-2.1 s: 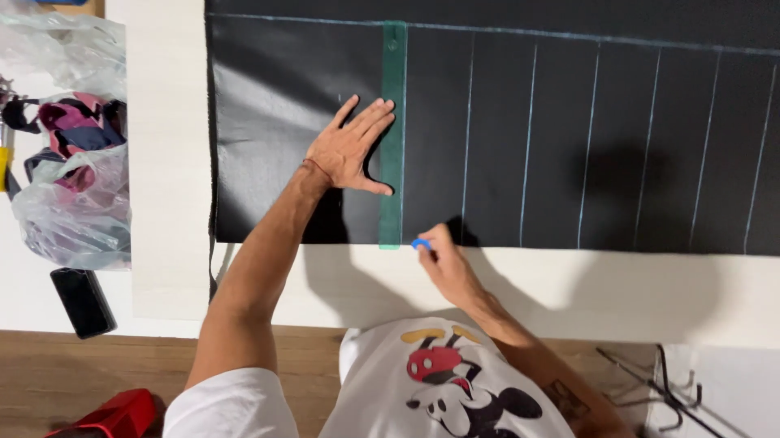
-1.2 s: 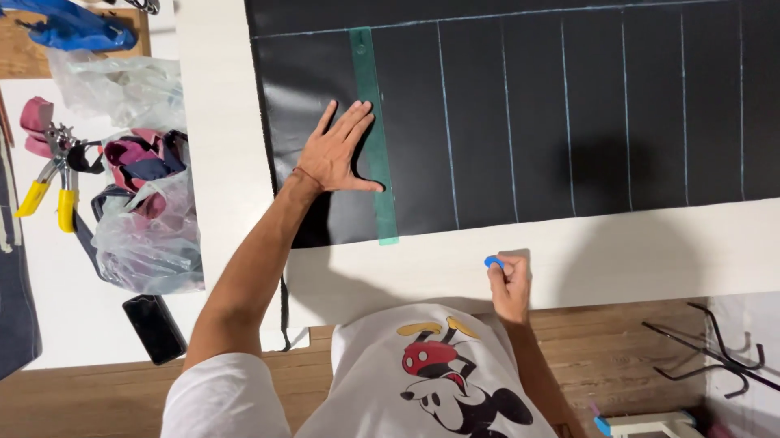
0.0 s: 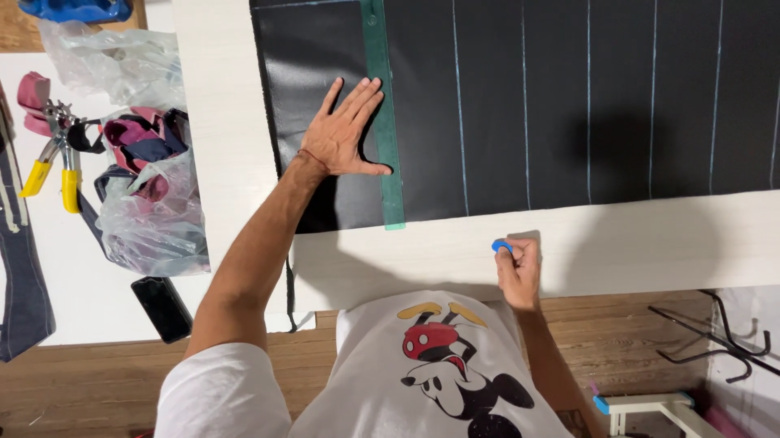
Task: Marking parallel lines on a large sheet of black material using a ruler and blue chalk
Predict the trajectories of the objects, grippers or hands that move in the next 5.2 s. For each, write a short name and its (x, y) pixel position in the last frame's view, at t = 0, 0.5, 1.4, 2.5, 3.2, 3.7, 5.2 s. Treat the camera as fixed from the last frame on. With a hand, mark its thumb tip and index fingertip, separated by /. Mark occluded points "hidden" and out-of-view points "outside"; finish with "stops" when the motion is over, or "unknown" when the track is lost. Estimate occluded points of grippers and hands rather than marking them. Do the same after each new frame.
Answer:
green transparent ruler: (384, 114) (383, 117) (380, 116) (381, 114) (317, 125) (317, 119) (313, 126)
blue tailor's chalk: (501, 247) (423, 67) outside (428, 223) (422, 249) (424, 248) (328, 21)
left hand: (393, 177)/(380, 91) (391, 178)/(378, 93) (390, 178)/(378, 95) (391, 174)/(380, 92) (331, 184)/(316, 104) (329, 182)/(315, 98) (324, 184)/(308, 100)
right hand: (503, 251)/(507, 247) (423, 67)/(429, 61) outside (429, 227)/(430, 218) (422, 249)/(421, 243) (424, 250)/(423, 242) (326, 17)/(331, 14)

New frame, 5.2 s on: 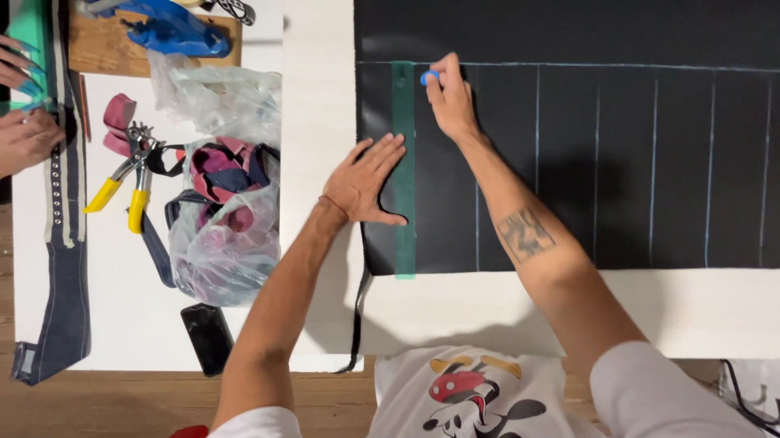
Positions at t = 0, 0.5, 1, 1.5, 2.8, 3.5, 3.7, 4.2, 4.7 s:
green transparent ruler: (405, 170) (399, 165) (403, 161) (426, 164) (466, 155) (460, 167) (454, 184) (449, 184) (430, 177)
blue tailor's chalk: (430, 78) (416, 52) (421, 266) (504, 184) (483, 57) (534, 227) (531, 270) (543, 315) (677, 367)
left hand: (408, 226)/(403, 146) (406, 225)/(399, 144) (409, 222)/(405, 142) (430, 220)/(428, 143) (472, 216)/(466, 138) (463, 234)/(457, 159) (466, 253)/(453, 188) (464, 288)/(445, 260) (431, 262)/(411, 252)
right hand: (430, 74)/(434, 72) (418, 52)/(418, 45) (416, 275)/(413, 263) (512, 181)/(512, 173) (483, 57)/(485, 52) (542, 227)/(536, 216) (538, 271)/(533, 263) (548, 317)/(543, 308) (683, 374)/(667, 359)

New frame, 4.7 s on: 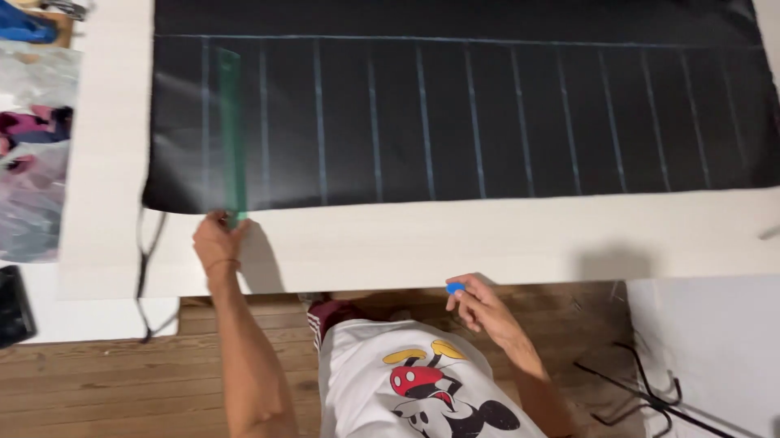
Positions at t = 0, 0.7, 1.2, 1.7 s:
green transparent ruler: (233, 137) (479, 140) (633, 137) (778, 179)
blue tailor's chalk: (455, 288) (512, 302) (614, 269) (757, 225)
left hand: (245, 221)/(226, 213) (457, 243)/(461, 238) (573, 224)/(575, 229) (715, 265)/(694, 245)
right hand: (457, 293)/(449, 284) (510, 309)/(509, 300) (610, 271)/(608, 264) (754, 227)/(748, 219)

